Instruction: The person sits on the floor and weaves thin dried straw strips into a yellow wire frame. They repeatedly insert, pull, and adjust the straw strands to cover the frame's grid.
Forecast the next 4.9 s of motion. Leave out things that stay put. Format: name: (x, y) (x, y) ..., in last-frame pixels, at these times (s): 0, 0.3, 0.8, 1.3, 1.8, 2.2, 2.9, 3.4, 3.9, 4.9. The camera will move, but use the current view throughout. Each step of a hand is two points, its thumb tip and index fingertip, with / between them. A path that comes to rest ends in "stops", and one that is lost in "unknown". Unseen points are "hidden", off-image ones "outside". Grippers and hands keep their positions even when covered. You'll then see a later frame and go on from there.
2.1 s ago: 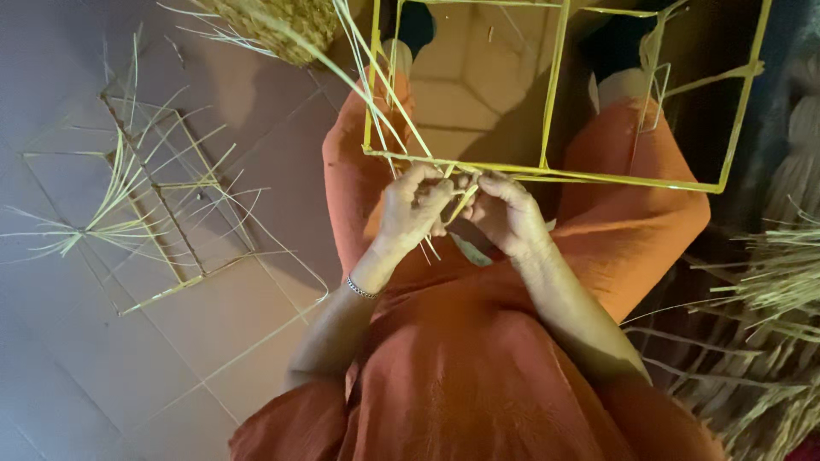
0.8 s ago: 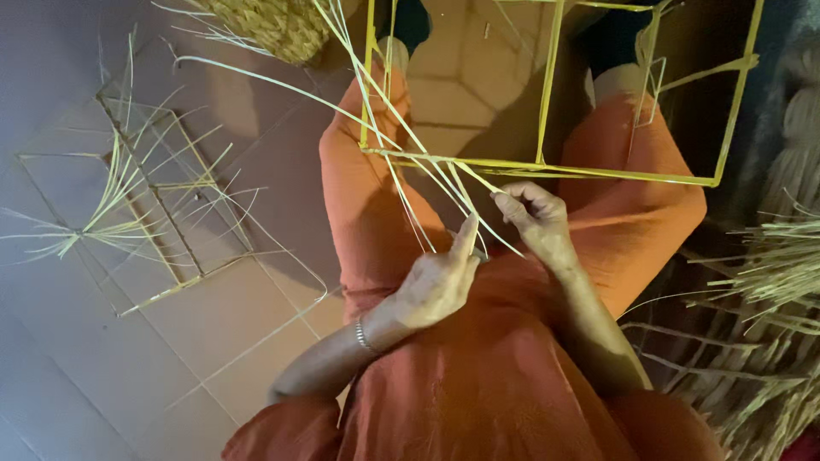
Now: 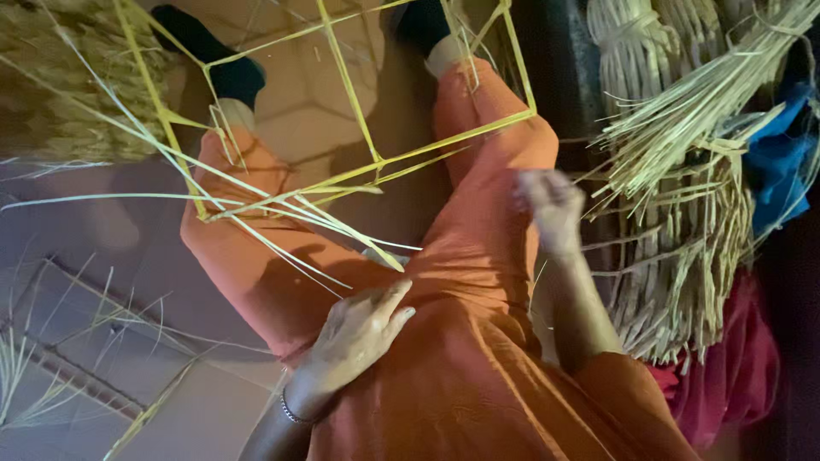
tied bundle of thin pale straw: (705, 96) (705, 96) (705, 96) (705, 96) (655, 129) (610, 110) (610, 110) (653, 89) (748, 106) (633, 128)
left hand: (410, 313)/(405, 281) (414, 317)/(413, 284) (410, 313)/(407, 283) (413, 309)/(409, 280) (421, 305)/(417, 275) (452, 252)/(452, 232) (518, 233)/(521, 232) (500, 232)/(504, 228) (529, 189)/(540, 183) (502, 229)/(506, 251)
right hand: (529, 178)/(522, 182) (615, 165)/(599, 165) (632, 152)/(618, 156) (624, 152)/(613, 156) (511, 194)/(506, 199) (503, 223)/(496, 226) (657, 76)/(675, 68) (670, 51)/(687, 29) outside (660, 108)/(656, 90)

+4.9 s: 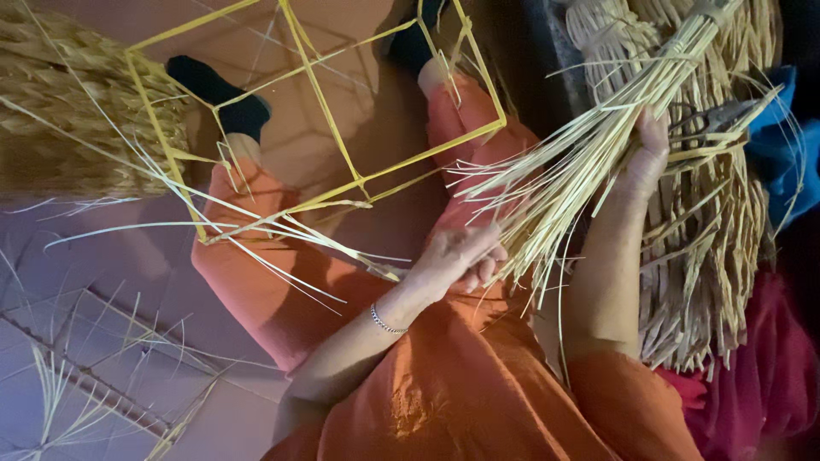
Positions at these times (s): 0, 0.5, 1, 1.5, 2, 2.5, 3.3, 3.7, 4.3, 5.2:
yellow wire frame: (318, 92) (318, 92) (318, 92) (318, 92) (318, 92) (318, 92) (323, 66) (319, 66) (314, 77) (318, 77)
tied bundle of thin pale straw: (615, 128) (616, 130) (562, 151) (532, 153) stops
long pale straw strip: (602, 154) (483, 195) (271, 273) (282, 106) (9, 277) (181, 107) (233, 111) (215, 119) (225, 138) (226, 131)
short tan binding straw: (341, 205) (341, 205) (341, 205) (341, 205) (329, 185) (319, 184) (323, 189) (325, 192) (316, 183) (308, 168)
left hand: (490, 237)/(498, 259) (350, 290)/(358, 275) (270, 337)/(274, 326) (316, 263)/(309, 239) (97, 264)/(83, 246) (229, 146)/(227, 132) (279, 163)/(277, 155) (277, 166)/(270, 157) (262, 164)/(261, 169) (295, 182)/(280, 170)
right hand: (645, 106)/(642, 89) (641, 106)/(645, 86) (582, 115)/(584, 107) (358, 242)/(339, 240) (347, 202)/(347, 194) (326, 203)/(324, 180) (333, 188)/(335, 185) (330, 201)/(329, 199) (343, 179)/(333, 170) (319, 146)/(323, 142)

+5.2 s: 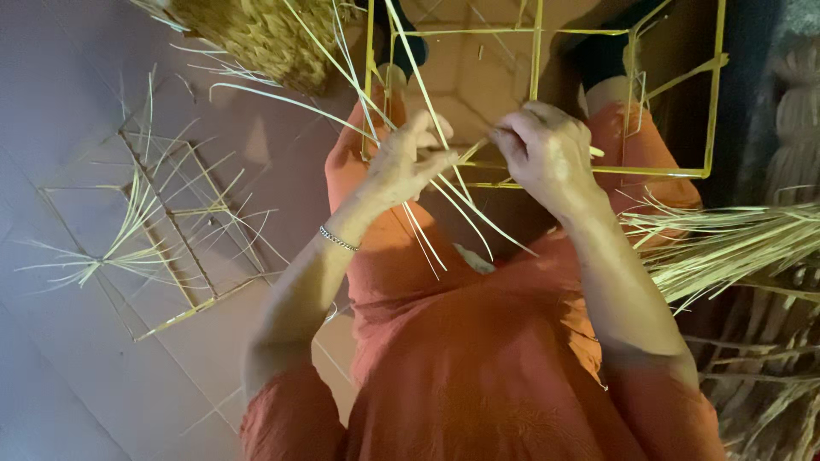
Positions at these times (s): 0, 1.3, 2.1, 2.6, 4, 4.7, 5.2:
long pale straw strip: (418, 77) (442, 65) (407, 68) (449, 54) (433, 63) (488, 62) (425, 84)
short tan binding straw: (477, 147) (454, 182) (463, 181) (469, 175) (479, 166) (476, 171) (495, 197)
left hand: (453, 154)/(443, 135) (450, 163)/(449, 166) (442, 172)/(465, 142) (453, 172)/(470, 139) (455, 173)/(467, 139) (463, 175)/(473, 171) (465, 173)/(475, 155)
right hand: (497, 131)/(505, 129) (450, 196)/(460, 180) (468, 196)/(473, 188) (479, 183)/(492, 185) (510, 178)/(513, 167) (486, 191)/(494, 172) (487, 232)/(491, 222)

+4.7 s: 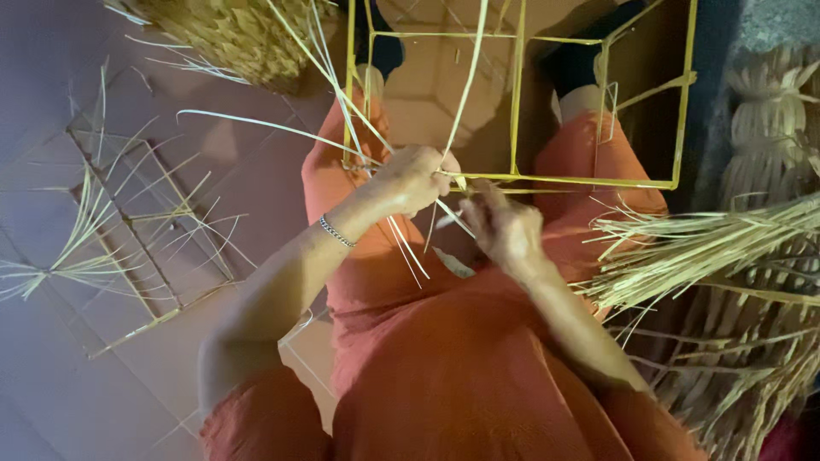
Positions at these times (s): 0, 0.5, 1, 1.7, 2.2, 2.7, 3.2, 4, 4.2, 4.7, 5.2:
yellow wire frame: (518, 74) (523, 84) (527, 85) (524, 87) (520, 80) (520, 80) (520, 80) (515, 87) (515, 90) (512, 105) (512, 87)
long pale straw strip: (471, 77) (392, 94) (388, 91) (380, 90) (383, 82) stops
long pale straw strip: hidden hidden hidden (576, 251) (490, 197) (268, 242) (426, 51) (450, 98) (450, 101) (438, 117) (435, 96)
short tan binding straw: (461, 184) (482, 211) (487, 199) (487, 199) (487, 199) (487, 199) (475, 195) (499, 186) (497, 176) (516, 141) (473, 137)
left hand: (443, 181)/(452, 178) (445, 180)/(454, 163) (448, 179)/(456, 167) (450, 188)/(441, 143) (401, 236)/(430, 215) (227, 232)/(237, 233) (449, 105)/(450, 91) (455, 164)/(454, 155) (453, 171)/(448, 161) (449, 178)/(452, 161) (455, 176)/(455, 170)
right hand: (465, 198)/(473, 180) (467, 238)/(471, 228) (608, 217)/(612, 219) (433, 374)/(428, 364) (368, 410)/(339, 401) (465, 203)/(474, 170) (468, 210)/(481, 209) (493, 180)/(498, 178) (484, 160)/(494, 156) (489, 174)/(500, 170) (453, 200)/(453, 192)

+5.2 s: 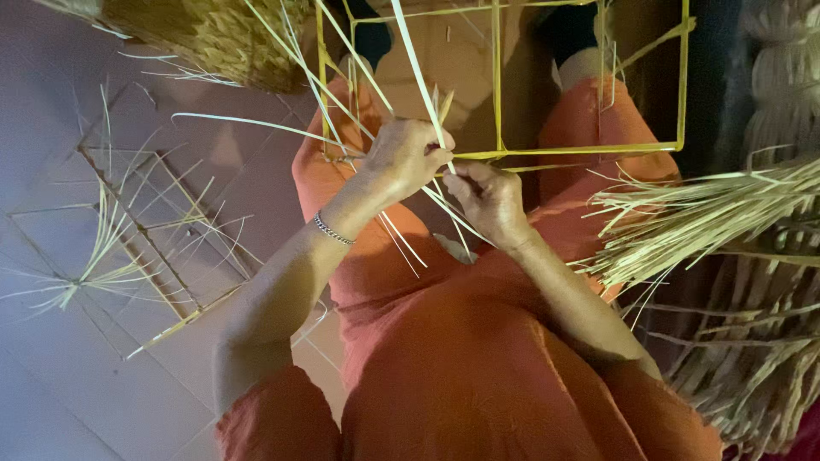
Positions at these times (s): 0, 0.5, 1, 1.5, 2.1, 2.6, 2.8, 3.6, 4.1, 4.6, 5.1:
long pale straw strip: (418, 70) (414, 69) (398, 65) (423, 55) (466, 49) (451, 52) (441, 55) (529, 46) (457, 53) (428, 55) (420, 60)
short tan binding straw: (442, 105) (429, 197) (448, 165) (456, 159) (471, 138) (465, 157) (468, 147) (465, 157) (471, 159) (467, 166) (484, 167)
left hand: (447, 154)/(447, 148) (448, 150)/(451, 147) (443, 163)/(453, 145) (447, 164)/(462, 125) (456, 152)/(460, 142) (451, 154)/(464, 135) (455, 155)/(458, 125) (450, 151)/(466, 161) (454, 154)/(464, 164) (434, 154)/(432, 145) (445, 173)/(456, 159)
right hand: (447, 179)/(447, 172) (447, 190)/(465, 179) (460, 174)/(458, 179) (485, 168)/(489, 156) (498, 117)/(518, 93) (479, 170)/(488, 156) (489, 141)/(502, 134) (470, 181)/(484, 154) (468, 175)/(478, 145) (462, 172)/(467, 172) (576, 201)/(584, 198)

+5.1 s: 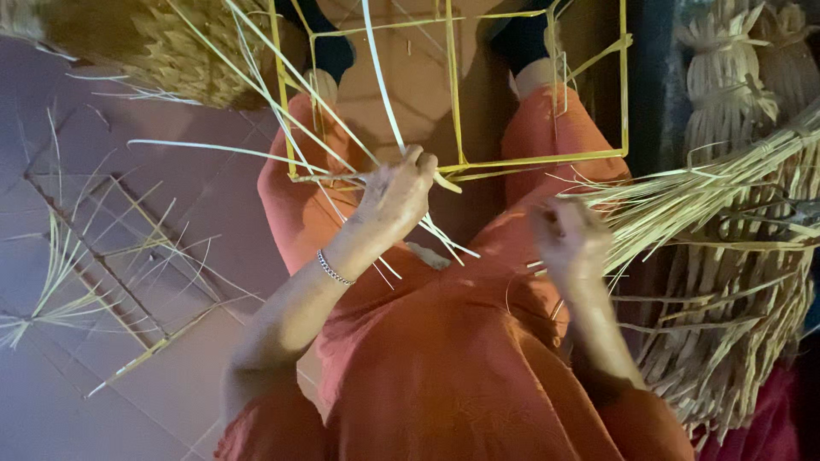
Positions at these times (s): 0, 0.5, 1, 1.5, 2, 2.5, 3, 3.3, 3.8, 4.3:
long pale straw strip: hidden hidden (631, 224) (543, 256) (238, 242) (408, 101) (521, 172) (520, 179) (84, 200) (123, 192)
long pale straw strip: hidden hidden hidden hidden hidden (651, 195) (535, 227) (511, 224) (247, 292) (134, 237)
left hand: (412, 183)/(421, 169) (415, 175)/(419, 169) (414, 174)/(424, 165) (490, 279)/(489, 280) (250, 258)/(264, 243) (343, 244)/(357, 231) (443, 250)/(439, 252) (439, 261)/(442, 255) (180, 268)/(180, 268) (207, 257)/(183, 249)
right hand: (536, 203)/(542, 200) (559, 218)/(558, 213) (507, 261)/(500, 257) (408, 378)/(387, 359) (580, 224)/(583, 218) (569, 186)/(573, 183) (406, 352)/(406, 335) (402, 358)/(391, 348) (431, 237)/(423, 232) (402, 245)/(396, 239)

